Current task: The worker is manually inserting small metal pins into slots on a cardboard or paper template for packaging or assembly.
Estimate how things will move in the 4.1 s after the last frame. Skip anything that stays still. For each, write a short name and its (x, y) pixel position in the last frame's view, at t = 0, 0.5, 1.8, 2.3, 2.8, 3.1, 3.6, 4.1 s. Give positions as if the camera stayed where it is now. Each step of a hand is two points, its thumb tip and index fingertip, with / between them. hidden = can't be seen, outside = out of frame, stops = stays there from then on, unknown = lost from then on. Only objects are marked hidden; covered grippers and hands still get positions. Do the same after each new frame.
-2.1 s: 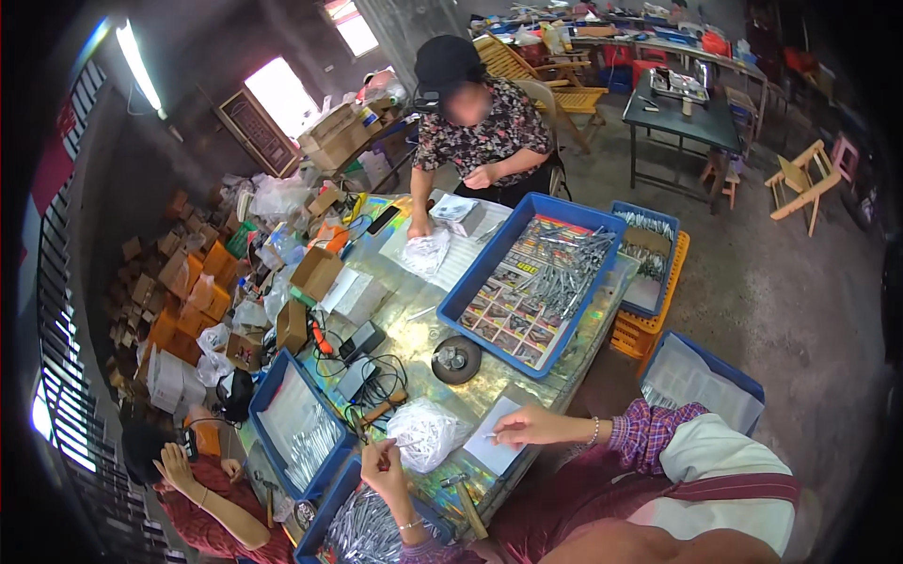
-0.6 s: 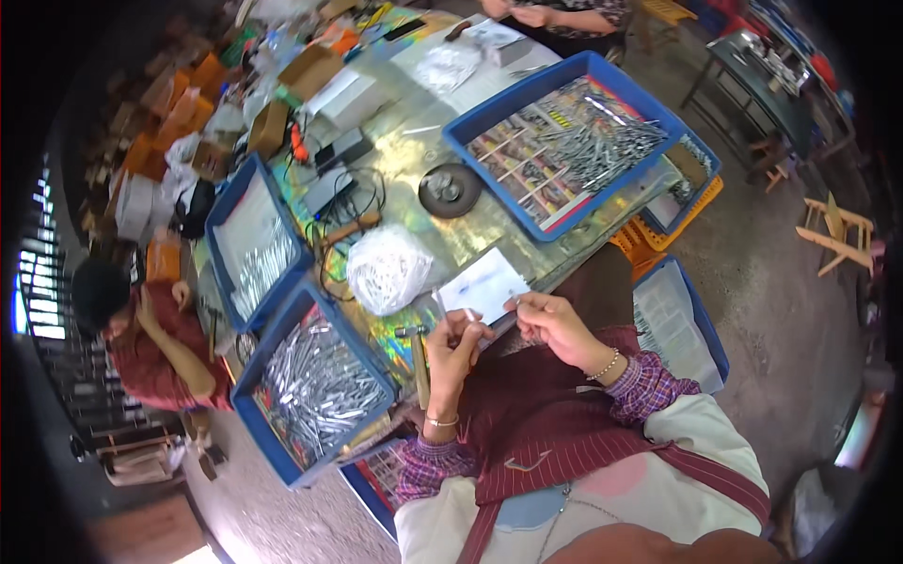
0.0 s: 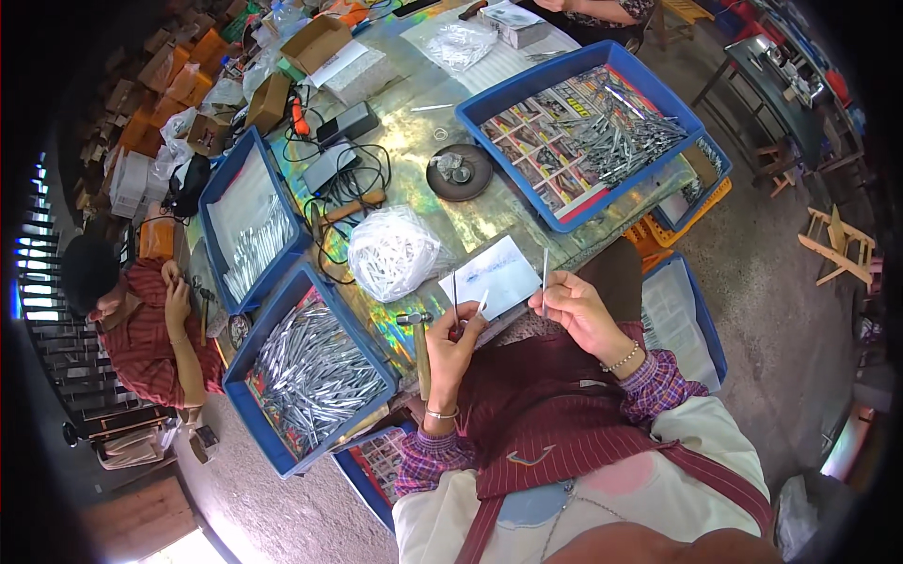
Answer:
thin dark metal rod tool: (454, 293) (452, 297) (479, 309) (510, 322) (516, 327) (519, 327) (454, 308) (456, 300)
slim silver metal clip: (545, 279) (524, 295) (525, 318) (534, 301) (538, 302) (534, 306) (521, 320) (518, 326)
small white plastic strip: (483, 300) (481, 301) (505, 310) (527, 307) (538, 314) (544, 322) hidden hidden
left hand: (479, 318)/(477, 309) (479, 317)/(476, 310) (493, 318)/(489, 308) (511, 320)/(511, 310) (518, 328)/(523, 313) (520, 329)/(520, 315) (486, 316)/(487, 313) (487, 315)/(485, 305)
right hand: (550, 292)/(542, 283) (528, 303)/(514, 300) (528, 307)/(518, 297) (539, 310)/(526, 297) (539, 309)/(527, 297) (535, 310)/(523, 301) (521, 313)/(504, 309) (517, 324)/(501, 318)

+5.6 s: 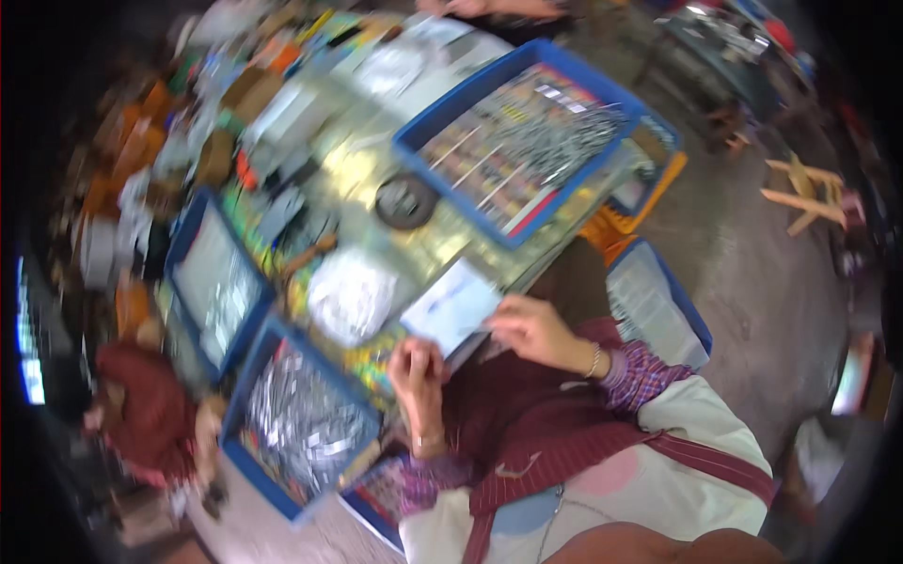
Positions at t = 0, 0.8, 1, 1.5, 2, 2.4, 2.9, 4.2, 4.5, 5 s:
thin dark metal rod tool: hidden (377, 391) (391, 341) (396, 340) (439, 324) (387, 357) (387, 340) (378, 326) (383, 331) (376, 346)
slim silver metal clip: (487, 327) (449, 322) (452, 325) (462, 318) (531, 294) (578, 277) (625, 260) (657, 371) (649, 372) hidden
left hand: (419, 342)/(428, 348) (411, 328)/(422, 347) (416, 316)/(430, 338) (425, 314)/(434, 338) (460, 295)/(467, 321) (425, 328)/(434, 351) (425, 320)/(431, 347) (411, 305)/(415, 342) (414, 311)/(419, 347) (432, 311)/(443, 332)
right hand: (498, 334)/(490, 324) (463, 324)/(460, 319) (469, 324)/(464, 317) (479, 317)/(479, 308) (480, 316)/(481, 308) (475, 316)/(476, 307) (647, 249)/(644, 244) (659, 368)/(659, 365) (653, 368)/(652, 362) (650, 306)/(646, 300)

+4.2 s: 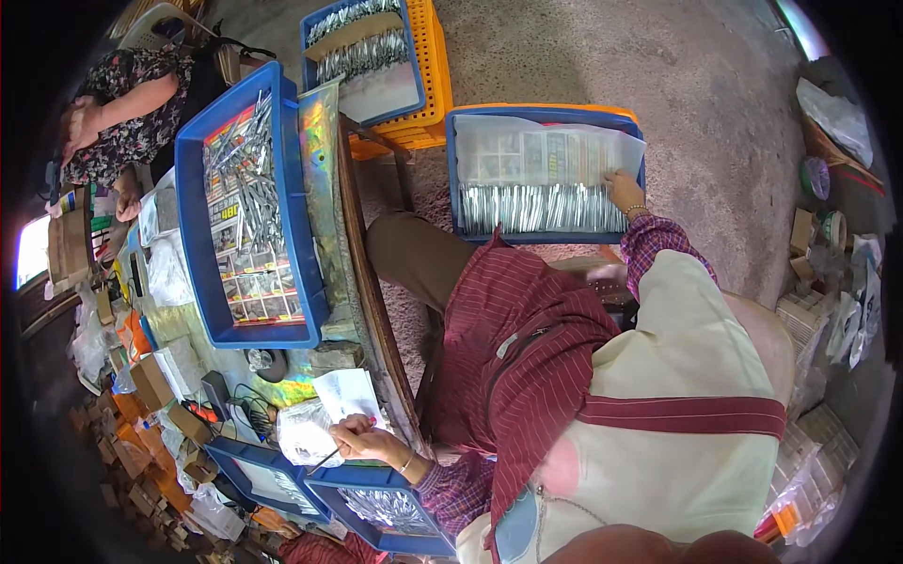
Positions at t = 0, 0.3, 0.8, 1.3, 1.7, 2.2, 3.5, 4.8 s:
thin dark metal rod tool: (325, 460) (330, 458) (340, 463) (350, 468) hidden hidden (379, 454) hidden
left hand: (327, 425)/(356, 437) (333, 426)/(362, 436) (346, 405)/(367, 406) (351, 459)/(374, 456) (367, 461)/(386, 457) (374, 456)/(392, 452) (400, 465)/(385, 463) (337, 457)/(327, 454)
right hand: (608, 185)/(607, 181) (603, 187)/(598, 182) (528, 159)/(520, 157) (367, 406)/(371, 398) outside outside (383, 445)/(376, 445) (347, 431)/(351, 422)

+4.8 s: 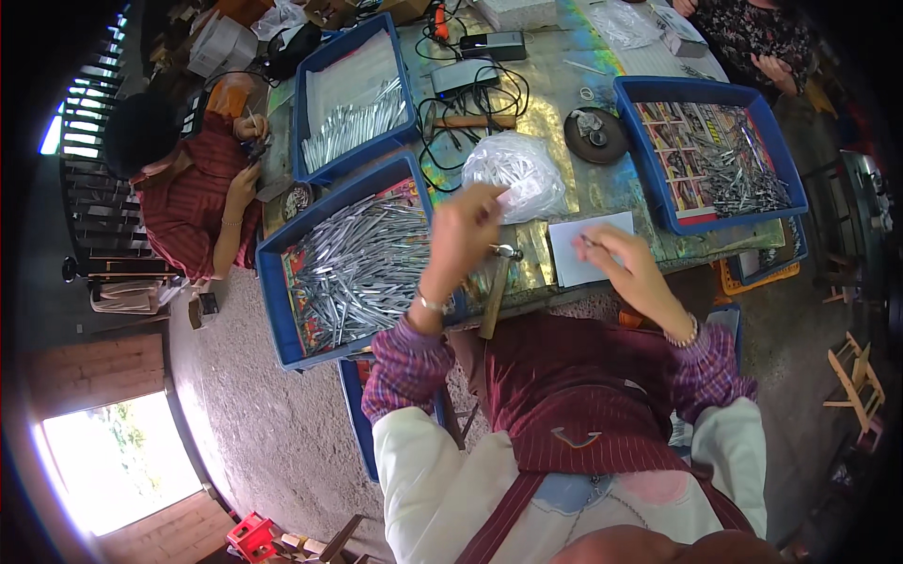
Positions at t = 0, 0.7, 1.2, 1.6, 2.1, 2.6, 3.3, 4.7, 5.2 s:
thin dark metal rod tool: hidden (494, 153) (492, 165) (495, 158) (495, 157) (440, 148) (549, 265) (579, 290) (597, 300)
slim silver metal clip: (588, 243) (569, 193) (613, 271) (601, 297) (598, 302) (608, 292) (637, 283) (646, 299) (633, 296)
small white plastic strip: hidden hidden hidden hidden hidden hidden hidden (594, 284) (618, 284)
left hand: (505, 219)/(513, 206) (487, 176)/(481, 168) (483, 186)/(478, 175) (479, 182)/(474, 171) (479, 179)/(475, 172) (482, 183)/(482, 174) (562, 283)/(565, 276) (586, 291)/(588, 281) (595, 293)/(599, 284)
right hand: (589, 251)/(587, 253) (576, 199)/(575, 194) (615, 276)/(600, 276) (607, 295)/(590, 299) (602, 302)/(587, 303) (615, 293)/(596, 296) (648, 281)/(640, 281) (654, 280)/(651, 290) (643, 285)/(628, 274)

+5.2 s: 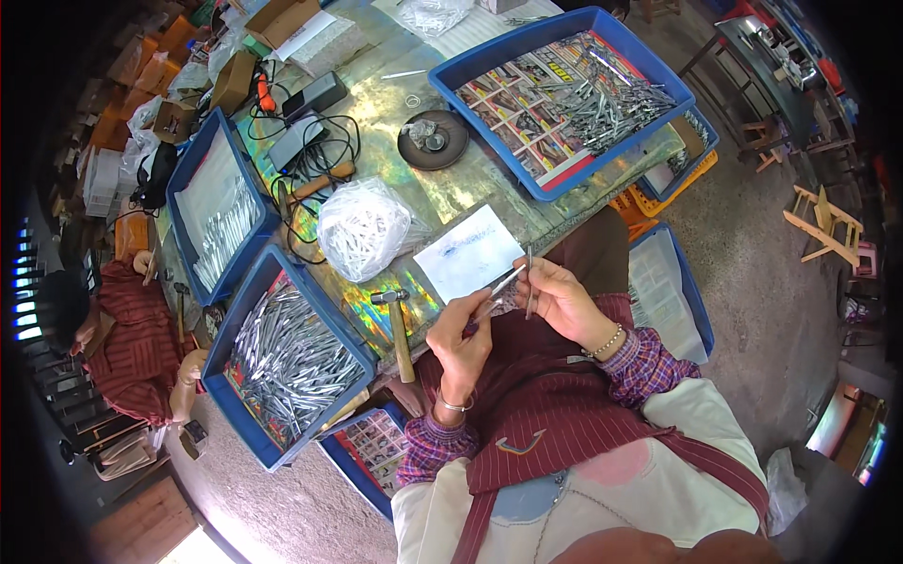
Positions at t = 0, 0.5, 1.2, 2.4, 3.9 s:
thin dark metal rod tool: (490, 307) (504, 295) (501, 316) (413, 290) (388, 340)
slim silver metal clip: (529, 283) (520, 278) (513, 285) (496, 305) (467, 270)
small white plastic strip: (505, 282) (512, 284) (518, 306) hidden hidden
left hand: (486, 301)/(485, 292) (485, 306)/(491, 295) (500, 311)/(499, 301) (462, 303)/(460, 298) (442, 269)/(448, 284)
right hand: (535, 268)/(516, 264) (525, 282)/(510, 269) (518, 280)/(500, 276) (503, 316)/(492, 305) (480, 273)/(476, 266)

